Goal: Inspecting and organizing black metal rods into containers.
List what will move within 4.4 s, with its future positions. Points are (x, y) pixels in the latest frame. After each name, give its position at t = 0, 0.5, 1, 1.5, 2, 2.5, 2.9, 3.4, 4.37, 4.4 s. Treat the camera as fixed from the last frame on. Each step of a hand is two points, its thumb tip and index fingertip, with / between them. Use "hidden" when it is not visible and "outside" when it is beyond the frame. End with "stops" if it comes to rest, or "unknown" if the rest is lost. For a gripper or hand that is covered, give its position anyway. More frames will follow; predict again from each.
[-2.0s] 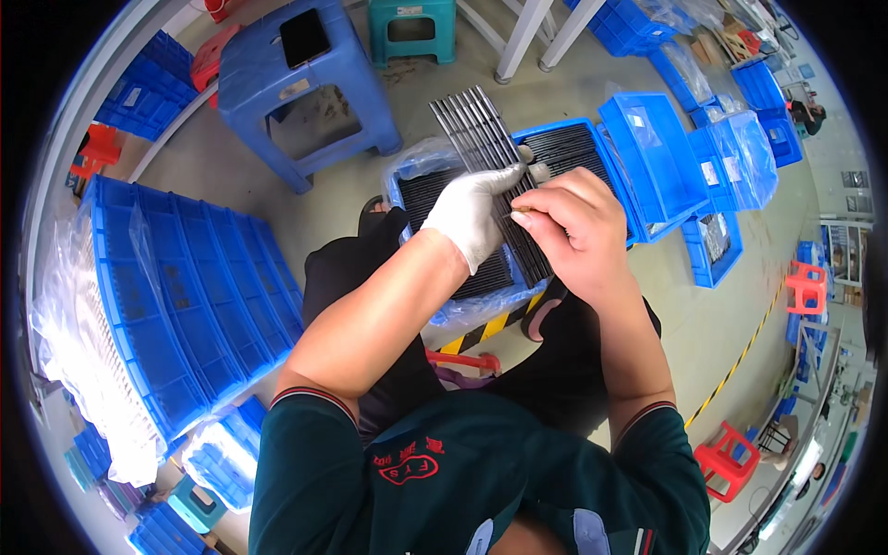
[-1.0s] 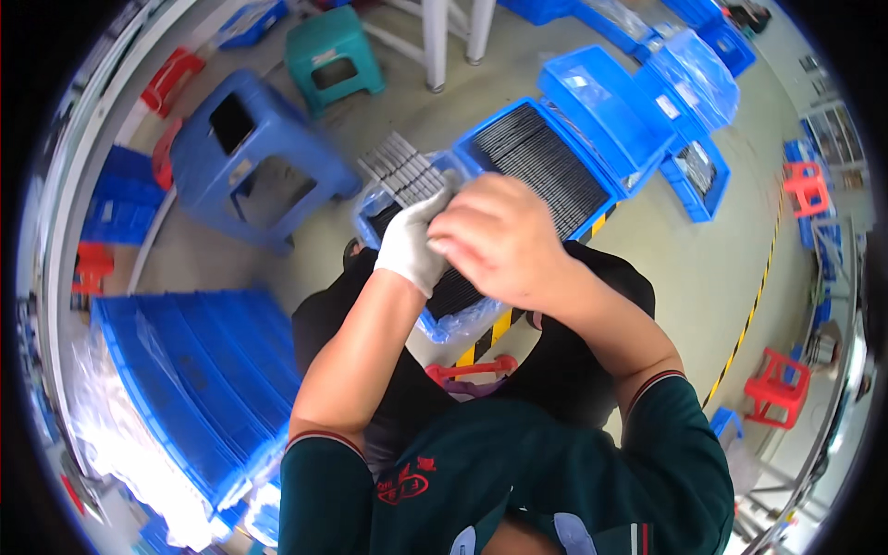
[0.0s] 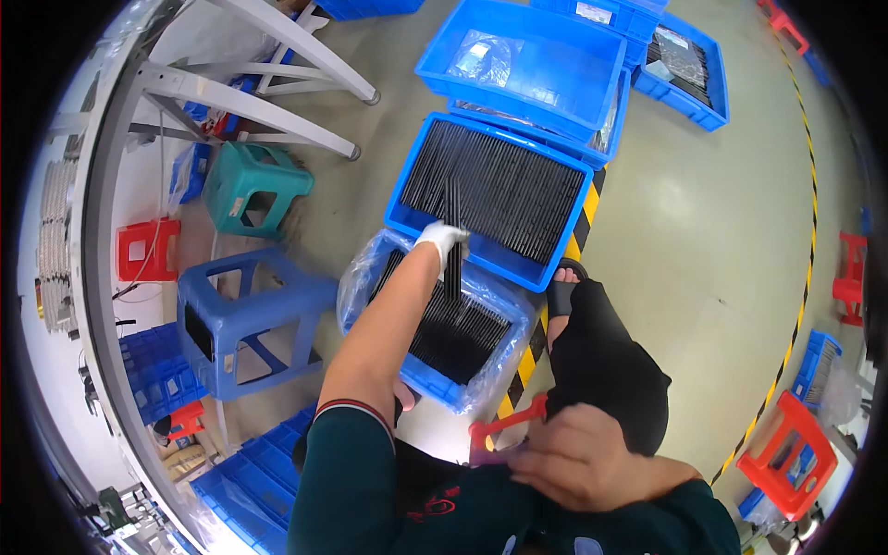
bundle of black metal rods: (452, 243) (458, 172) (457, 173) hidden hidden hidden hidden hidden hidden hidden
left hand: (468, 234)/(465, 235) (456, 173)/(448, 170) (455, 182)/(453, 167) (445, 178)/(440, 166) (447, 181)/(451, 168) (424, 174)/(427, 159) (415, 170)/(415, 162) (415, 170)/(416, 161) (401, 203)/(421, 210) (400, 200)/(419, 210)
right hand: (523, 475)/(520, 461) (554, 436)/(552, 414) (550, 437)/(550, 412) (553, 433)/(548, 411) (552, 435)/(547, 410) (550, 434)/(545, 407) (547, 431)/(546, 405) (543, 430)/(541, 405) unknown

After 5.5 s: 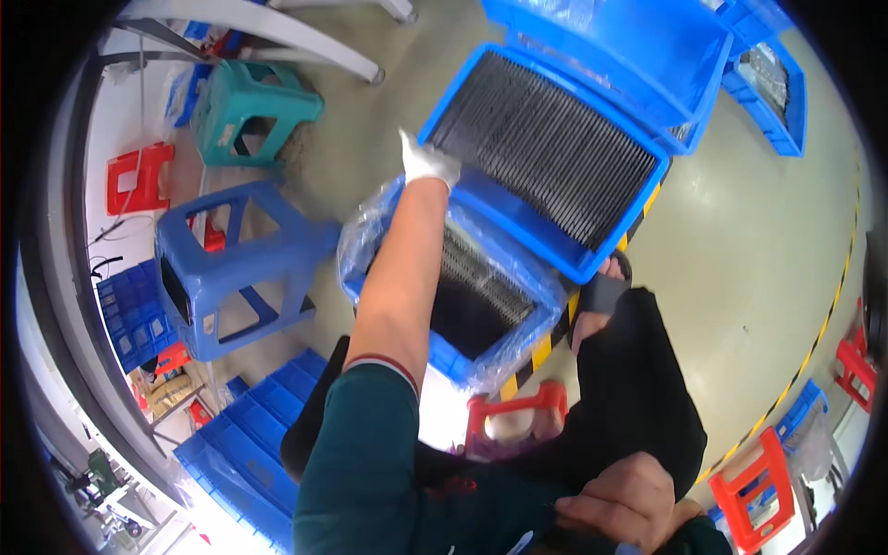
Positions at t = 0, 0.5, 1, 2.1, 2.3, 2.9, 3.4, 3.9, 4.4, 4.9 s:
bundle of black metal rods: hidden hidden hidden hidden (444, 283) (439, 278) (447, 310) (436, 334) (386, 405) (353, 474)
thin metal pin tool: hidden (539, 518) (530, 514) (521, 506) (522, 506) (521, 506) (520, 501) (533, 463) (560, 450) (458, 476)
left hand: (398, 127)/(438, 135) (361, 174)/(393, 168) (463, 313)/(441, 286) (455, 298)/(443, 276) (445, 282)/(440, 275) (439, 277)/(436, 270) (450, 313)/(459, 295) (423, 323)/(445, 299) (338, 387)/(346, 371) (339, 499)/(334, 456)
right hand: (564, 517)/(568, 503) (557, 531)/(558, 519) (539, 527)/(543, 517) (534, 518)/(533, 511) (536, 518)/(537, 510) (536, 519)/(535, 511) (534, 513)/(537, 503) (547, 467)/(551, 465) (577, 464)/(579, 441) (487, 489)/(481, 476)

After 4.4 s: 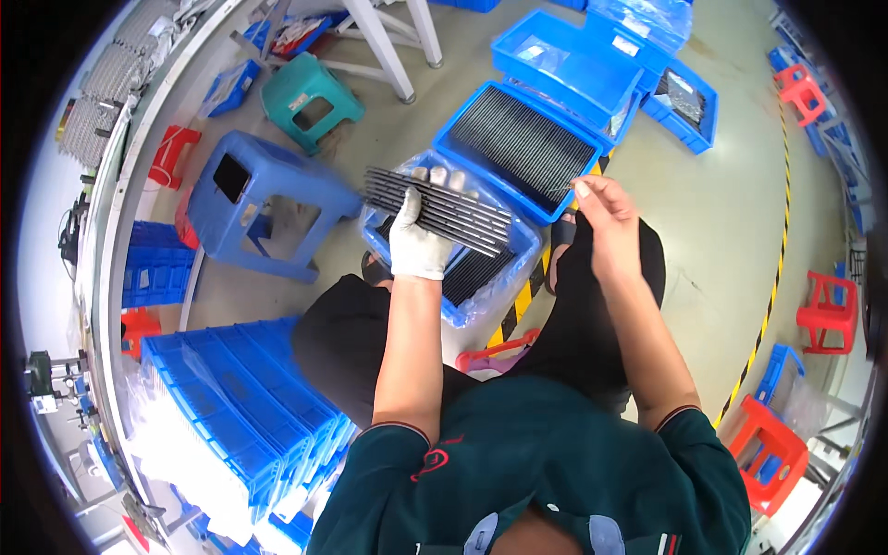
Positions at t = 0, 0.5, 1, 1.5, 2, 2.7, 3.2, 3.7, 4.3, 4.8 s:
bundle of black metal rods: (437, 211) (431, 194) (423, 184) (469, 231) (476, 240) (469, 234) (467, 235) (465, 234) (455, 229) (454, 227)
thin metal pin tool: (562, 189) (511, 173) (483, 112) (437, 134) (441, 156) (442, 154) hidden hidden hidden hidden
left hand: (408, 189)/(420, 173) (430, 181)/(437, 153) (424, 167)/(448, 148) (470, 223)/(504, 214) (484, 235)/(511, 230) (471, 229)/(506, 219) (472, 232)/(503, 215) (470, 231)/(501, 214) (462, 224)/(487, 208) (463, 223)/(485, 208)
right hand: (575, 188)/(570, 181) (529, 176)/(524, 171) (501, 98)/(486, 93) (446, 128)/(439, 121) (434, 174)/(427, 160) (436, 165)/(430, 155) (439, 169)/(434, 157) (432, 169)/(431, 155) (440, 164)/(439, 151) (439, 161)/(436, 152)

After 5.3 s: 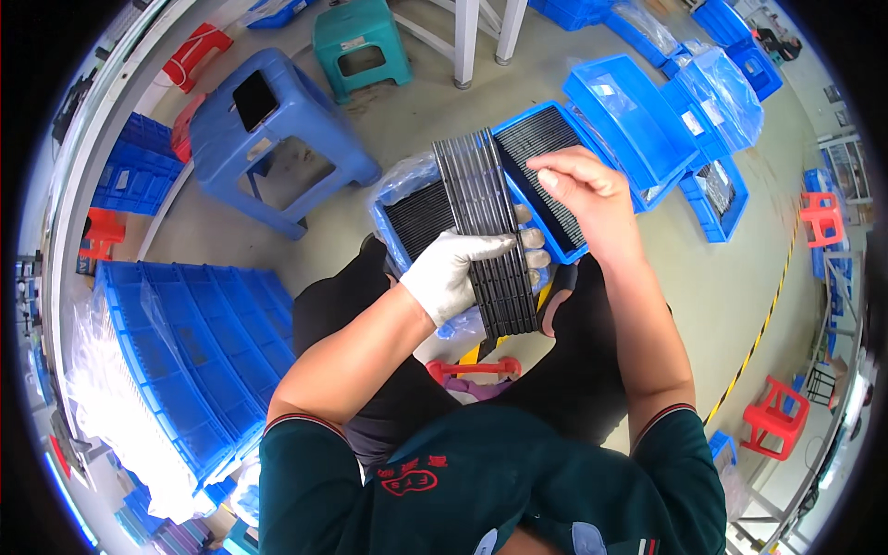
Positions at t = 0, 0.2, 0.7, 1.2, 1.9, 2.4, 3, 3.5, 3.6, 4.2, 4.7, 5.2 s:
thin metal pin tool: (529, 180) (527, 192) (515, 194) (508, 202) (492, 207) (497, 194) (489, 204) (492, 199) (487, 207) (489, 203) (479, 213) (489, 202)
right hand: (540, 177)/(531, 161) (535, 191)/(527, 173) (526, 189)/(521, 178) (518, 198)/(519, 185) (511, 204)/(500, 191) (506, 197)/(506, 184) (506, 207)/(496, 192) (504, 199)/(501, 188) (501, 209)/(495, 195) (502, 203)/(498, 190) (502, 213)/(488, 201) (500, 204)/(496, 191)

